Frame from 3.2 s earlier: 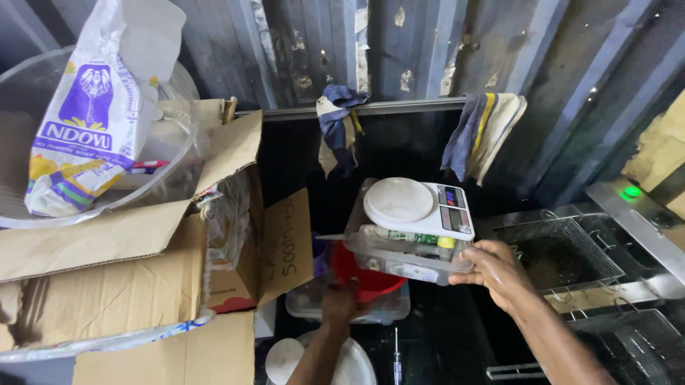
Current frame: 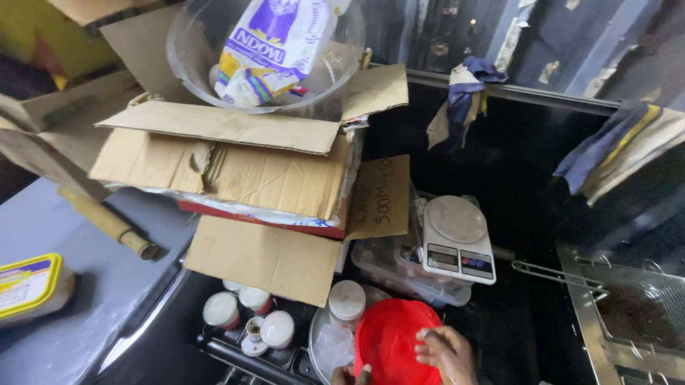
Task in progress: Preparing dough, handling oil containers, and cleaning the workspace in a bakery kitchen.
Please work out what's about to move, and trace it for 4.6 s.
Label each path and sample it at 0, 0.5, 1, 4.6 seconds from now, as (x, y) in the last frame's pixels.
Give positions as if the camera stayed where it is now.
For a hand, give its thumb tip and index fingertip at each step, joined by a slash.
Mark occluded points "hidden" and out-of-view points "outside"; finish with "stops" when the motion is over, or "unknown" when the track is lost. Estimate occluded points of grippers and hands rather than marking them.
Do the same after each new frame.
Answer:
red plastic bowl: (398, 342) (384, 320) hidden hidden

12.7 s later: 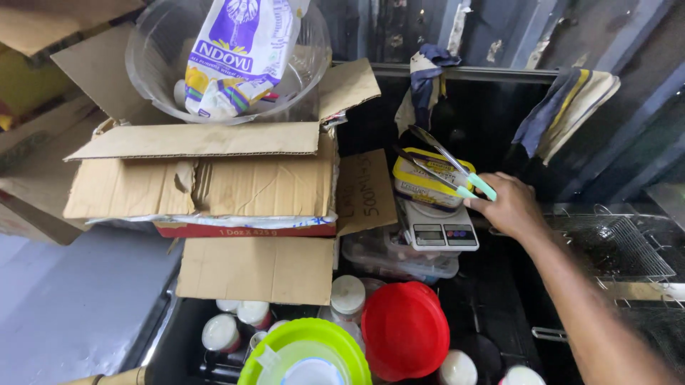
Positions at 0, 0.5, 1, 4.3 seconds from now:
metal tongs with mint green handle: (449, 168) (435, 157) (446, 167) (446, 167)
green bowl with clear measuring jug: hidden hidden (383, 348) (477, 315)
right hand: (469, 200)/(473, 181) (462, 175)/(458, 154) (434, 306)/(430, 303) (510, 347)/(521, 341)

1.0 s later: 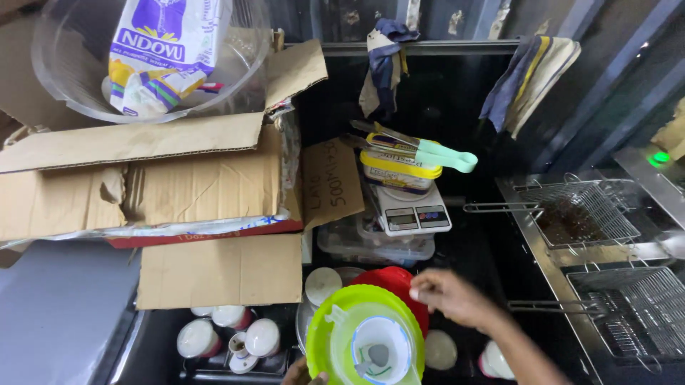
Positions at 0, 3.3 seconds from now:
green bowl with clear measuring jug: (365, 339) (458, 296)
left hand: (325, 376)/(316, 353) outside
right hand: (412, 294)/(409, 291) (491, 323)/(503, 316)

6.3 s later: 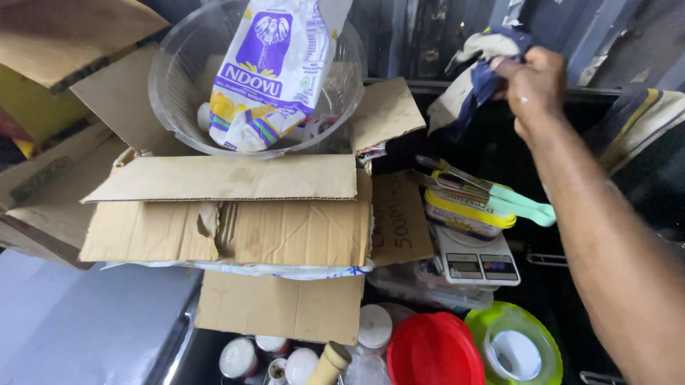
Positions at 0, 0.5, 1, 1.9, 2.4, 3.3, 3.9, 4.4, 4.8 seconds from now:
wooden rolling pin: hidden hidden (366, 331) (368, 317) (389, 321) (397, 321) (394, 295) (398, 291) (402, 298)
ragged blue and cream cloth: (478, 75) (605, 145) (591, 277) (468, 347) (462, 342) (458, 363) (436, 344) (455, 344) outside
right hand: (491, 60)/(498, 59) (663, 109)/(629, 111) (623, 232)/(598, 231) (476, 327)/(461, 307) (457, 317)/(455, 322) (453, 335)/(447, 330) (437, 319)/(430, 312) (457, 318)/(453, 308) outside/(421, 372)

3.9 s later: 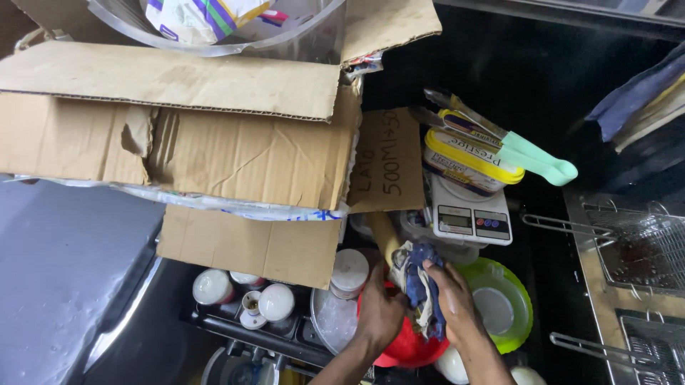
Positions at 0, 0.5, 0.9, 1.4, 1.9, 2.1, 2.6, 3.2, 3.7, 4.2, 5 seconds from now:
red plastic bowl: (407, 332) (407, 332) (407, 332) (407, 332) (403, 315) (403, 315) (407, 315) (406, 318) stops
ragged blue and cream cloth: (420, 287) (438, 288) (403, 325) (395, 306) (397, 317) (395, 317) (388, 309) (391, 309) (397, 314) (406, 317) (412, 320)
left hand: (403, 296)/(400, 263) (398, 252)/(406, 238) (392, 259)/(399, 237) (367, 296)/(376, 286) (372, 346)/(364, 345) (379, 351)/(371, 344) (380, 354)/(372, 344) (377, 356)/(367, 346) (370, 350)/(366, 344) stops
right hand: (427, 264)/(420, 257) (448, 265)/(445, 255) (406, 336)/(402, 310) (396, 329)/(407, 307) (393, 320)/(397, 293) (398, 314)/(401, 292) (390, 329)/(399, 299) (387, 329)/(402, 290) (396, 308)/(404, 291) (397, 310)/(404, 301) (398, 295)/(400, 301)

